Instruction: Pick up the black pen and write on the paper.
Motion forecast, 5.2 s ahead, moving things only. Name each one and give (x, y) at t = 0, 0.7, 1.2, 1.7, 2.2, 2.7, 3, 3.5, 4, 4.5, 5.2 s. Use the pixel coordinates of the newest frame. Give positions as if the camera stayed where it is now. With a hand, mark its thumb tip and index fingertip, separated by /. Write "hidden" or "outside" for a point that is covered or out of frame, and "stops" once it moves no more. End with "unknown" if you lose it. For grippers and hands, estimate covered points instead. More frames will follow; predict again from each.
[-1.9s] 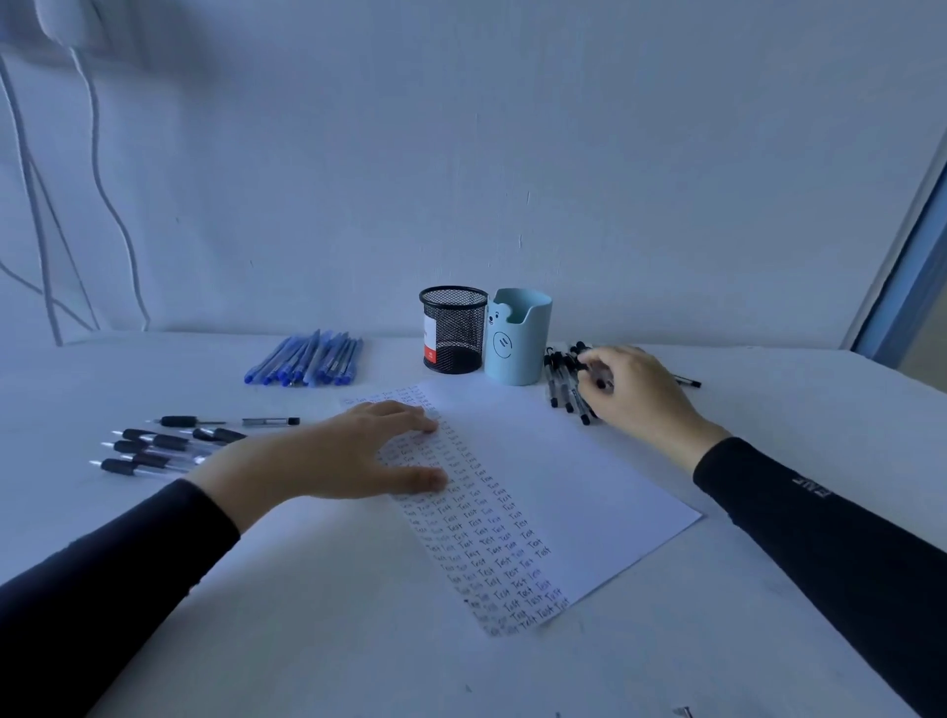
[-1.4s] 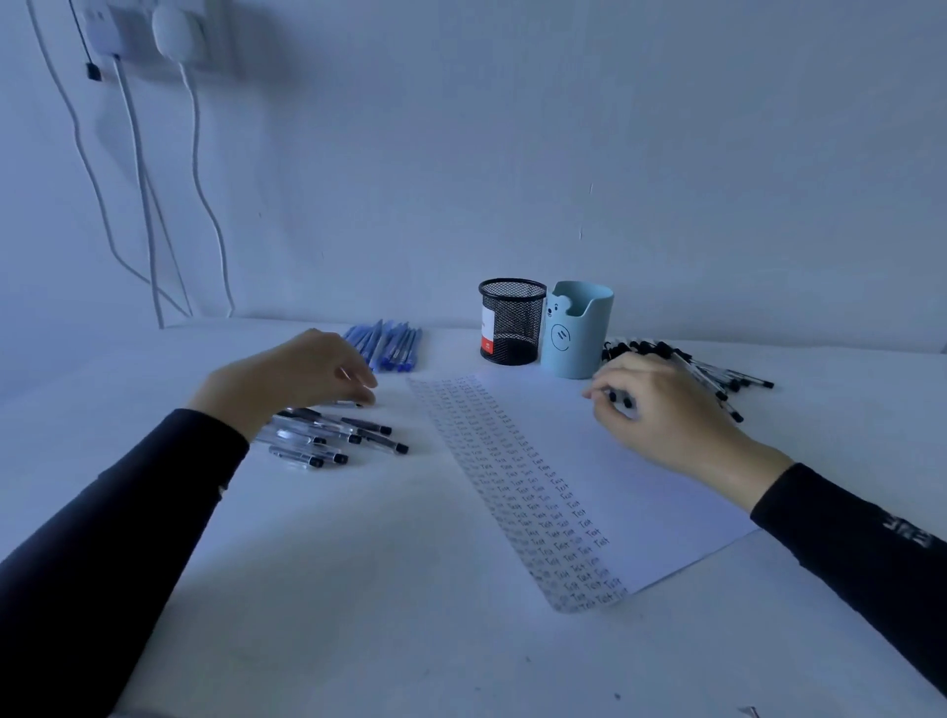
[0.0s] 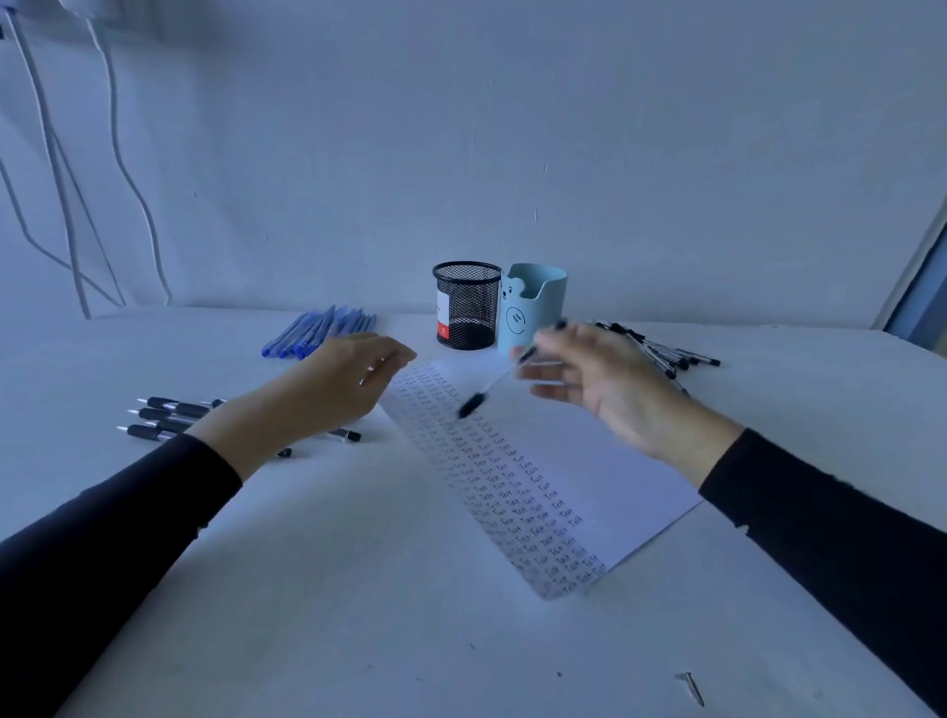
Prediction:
black retractable pen: (511, 370) (603, 358) (603, 448) (596, 424) (597, 416) (629, 444) (647, 449) (606, 442) (605, 442) (607, 439) (609, 410)
left hand: (402, 359)/(416, 355) (440, 441)/(434, 393) stops
right hand: (532, 338)/(535, 345) (581, 292)/(533, 309) (517, 471)/(507, 466) (537, 428)/(579, 326) (543, 427)/(547, 390) (521, 445)/(586, 447) (510, 464)/(557, 483) (517, 482)/(573, 501) (521, 480)/(579, 497) (526, 485)/(579, 497) (532, 407)/(554, 442)

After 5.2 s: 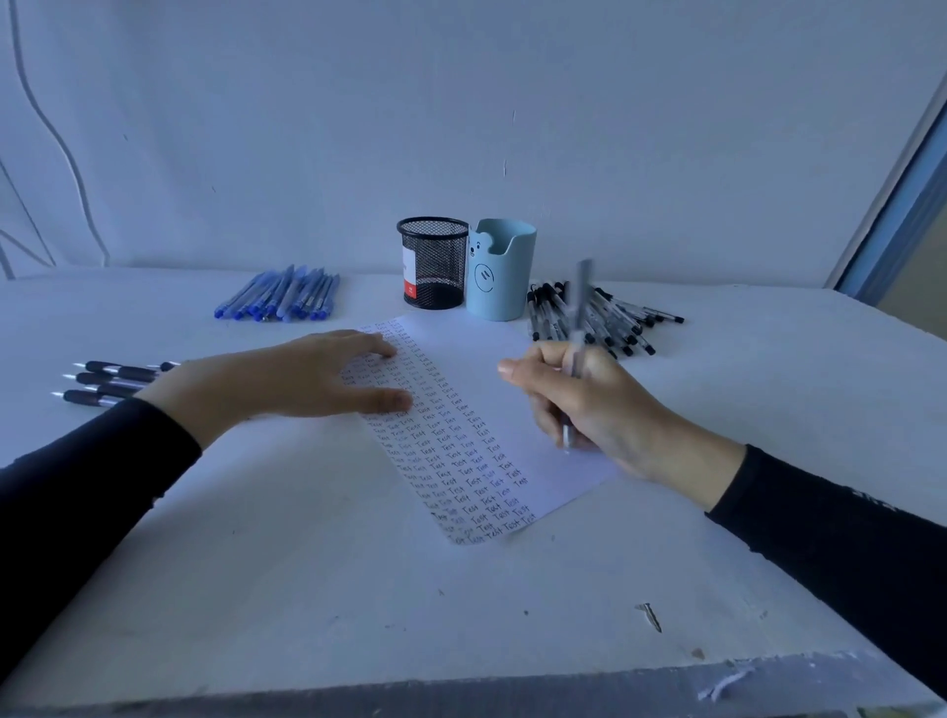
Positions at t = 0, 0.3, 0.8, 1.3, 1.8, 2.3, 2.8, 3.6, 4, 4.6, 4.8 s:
black retractable pen: (576, 352) (584, 323) (589, 269) hidden hidden hidden hidden hidden hidden hidden hidden
black retractable pen: hidden hidden hidden hidden (236, 372) (250, 350) (398, 360) (538, 297) (592, 314) (554, 363) (561, 374)
left hand: (406, 401)/(401, 353) (408, 401)/(401, 352) (408, 399)/(401, 351) (405, 388)/(401, 348) (293, 365)/(292, 359) (277, 345)/(292, 340) (424, 366)/(440, 360) (411, 372)/(412, 364) (407, 393)/(404, 356) stops
right hand: (500, 360)/(522, 395) (562, 282)/(520, 297) (550, 265)/(545, 258) (526, 327)/(521, 313) (497, 365)/(470, 322) (507, 355)/(476, 332) (508, 354)/(484, 355) (546, 246)/(532, 253) (592, 226)/(534, 269) (500, 377)/(466, 381) (493, 398)/(468, 395)

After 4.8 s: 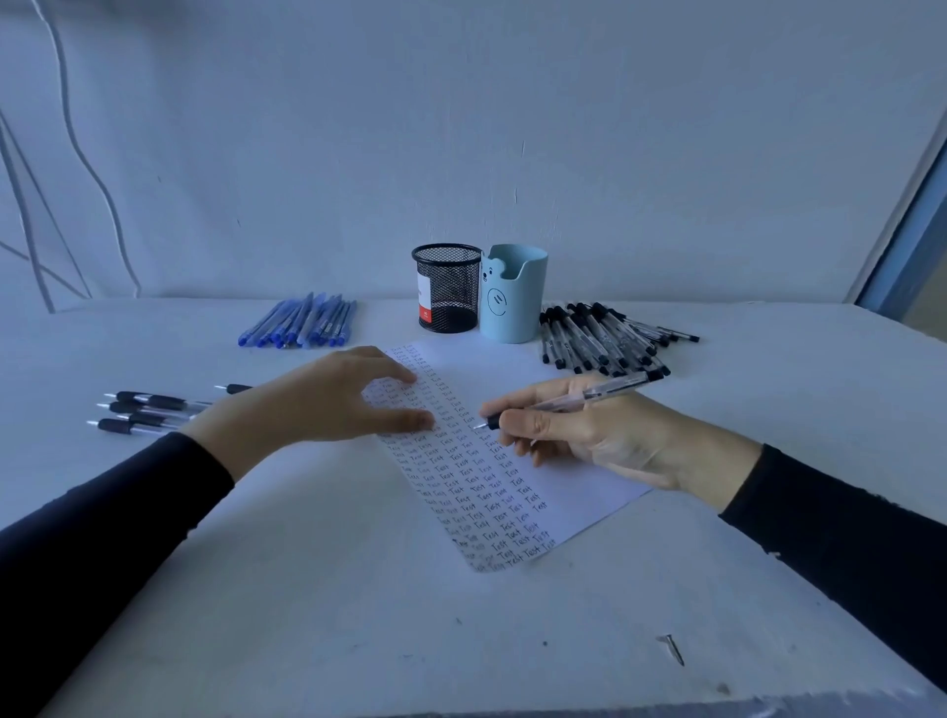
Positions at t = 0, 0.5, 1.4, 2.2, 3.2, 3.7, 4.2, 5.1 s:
black retractable pen: (574, 400) (542, 390) (614, 420) (604, 413) (601, 409) (591, 381) (635, 295) hidden
left hand: (430, 417)/(421, 380) (429, 419)/(422, 381) (431, 419)/(421, 380) (431, 419)/(422, 379) (433, 417)/(423, 379) (432, 418)/(425, 378) (430, 419)/(425, 379) (321, 403)/(325, 381)
right hand: (507, 424)/(482, 420) (516, 416)/(542, 301) (499, 462)/(564, 476) (519, 471)/(581, 488) (526, 464)/(579, 483) (573, 339)/(534, 351) (621, 299)/(608, 296) (505, 398)/(488, 390)

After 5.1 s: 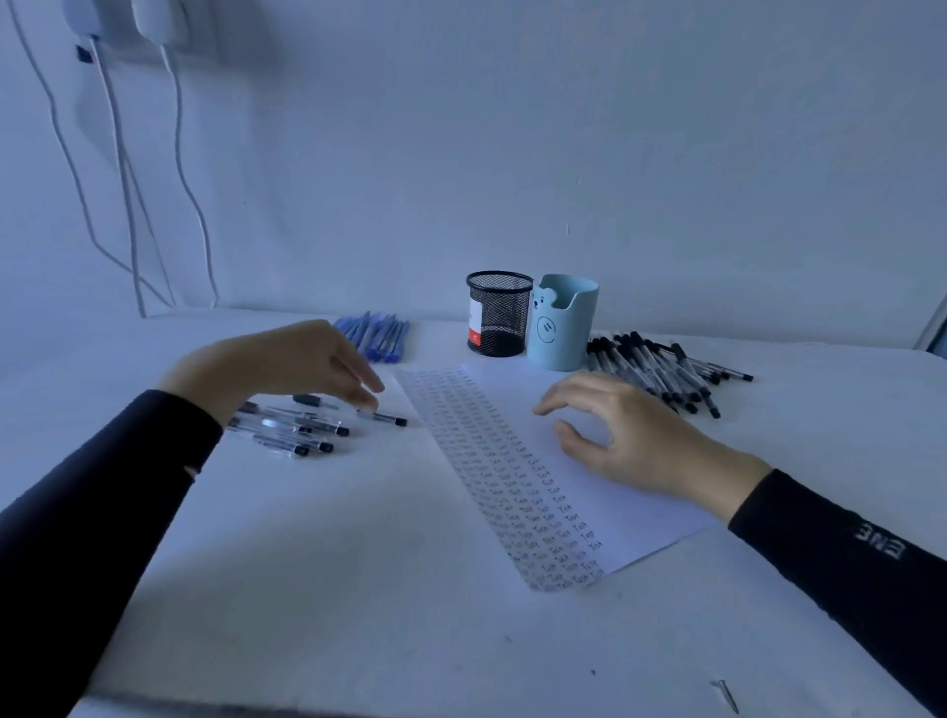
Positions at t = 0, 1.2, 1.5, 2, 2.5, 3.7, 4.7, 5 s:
black retractable pen: (349, 410) (626, 370) (665, 401) (669, 395) (702, 477) (686, 480) (706, 473) (644, 416)
left hand: (379, 416)/(382, 396) (490, 414)/(466, 408) (496, 435)/(466, 398) (495, 439)/(479, 384) (494, 438)/(474, 399) stops
right hand: (554, 424)/(537, 415) (631, 310)/(615, 306) (649, 322)/(598, 344) (632, 358)/(573, 385) (592, 456)/(576, 462) (575, 510)/(635, 534) (584, 467)/(624, 510) (600, 355)/(569, 386)

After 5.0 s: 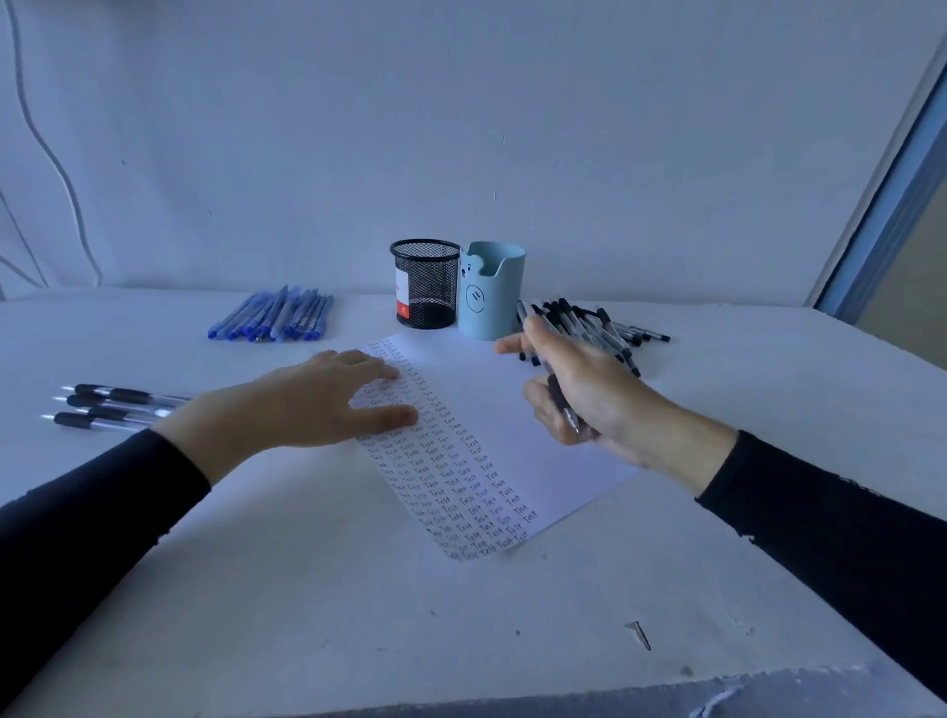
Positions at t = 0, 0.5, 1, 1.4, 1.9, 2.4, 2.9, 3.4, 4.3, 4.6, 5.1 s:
black retractable pen: (550, 373) (540, 328) (611, 296) hidden hidden hidden hidden hidden hidden hidden hidden
black retractable pen: (142, 397) (142, 397) (142, 397) (142, 397) (142, 397) (265, 326) (388, 393) (513, 313) (535, 371) (583, 417) (603, 433)
left hand: (418, 411)/(401, 374) (419, 412)/(403, 370) (414, 414)/(405, 370) (417, 412)/(405, 371) (261, 404)/(256, 395) (320, 335)/(319, 326) (387, 352)/(408, 337) (400, 391)/(408, 385) (404, 436)/(411, 383) stops
right hand: (521, 319)/(494, 353) (525, 291)/(493, 300) (593, 306)/(589, 294) (548, 333)/(552, 320) (477, 389)/(465, 392) (480, 386)/(465, 384) (448, 405)/(442, 393) (567, 262)/(554, 274) (524, 337)/(481, 364) (506, 426)/(510, 432) (514, 463)/(568, 492)

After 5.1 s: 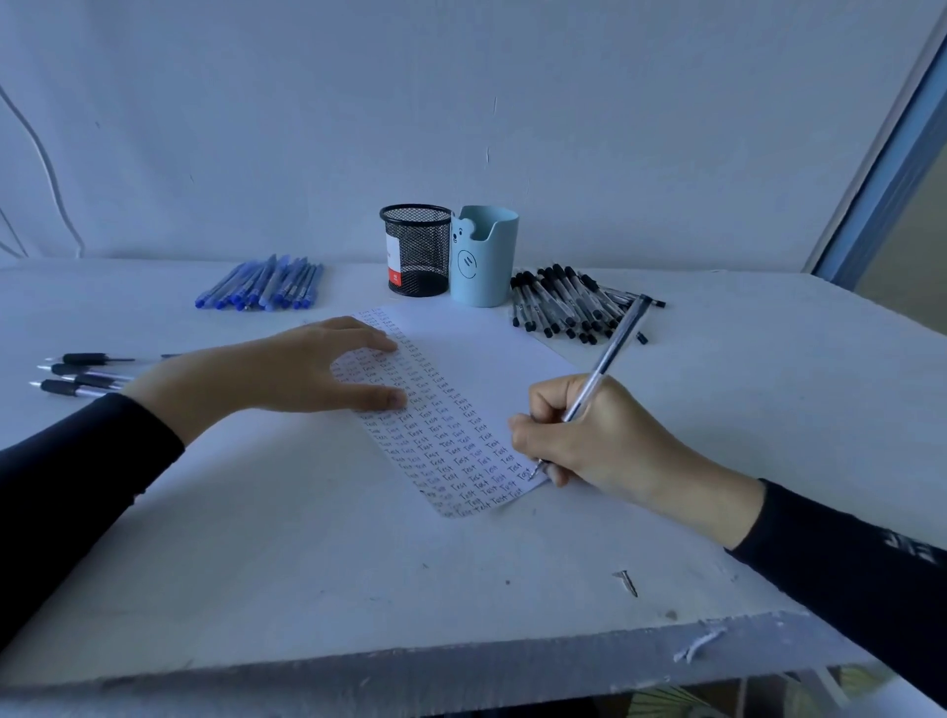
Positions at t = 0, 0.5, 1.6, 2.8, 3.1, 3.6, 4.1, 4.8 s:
black retractable pen: (592, 382) (592, 384) (597, 379) (550, 237) (622, 219) hidden hidden hidden
black retractable pen: (126, 358) (126, 358) (126, 358) (126, 358) (126, 358) (126, 358) (126, 358) (377, 382)
white paper sheet with handwriting: (473, 403) (473, 403) (473, 403) (473, 403) (473, 403) (473, 403) (473, 403) (510, 402)
left hand: (397, 397)/(404, 348) (397, 396)/(404, 347) (397, 397)/(403, 346) (400, 397)/(405, 346) (402, 397)/(404, 346) (400, 398)/(405, 345) (267, 318)/(260, 313) (424, 357)/(436, 336)
right hand: (506, 424)/(559, 449) (504, 432)/(561, 447) (516, 425)/(570, 444) (548, 218)/(542, 215) (593, 231)/(601, 220) (539, 305)/(541, 293) (461, 350)/(445, 338) (466, 341)/(458, 339)

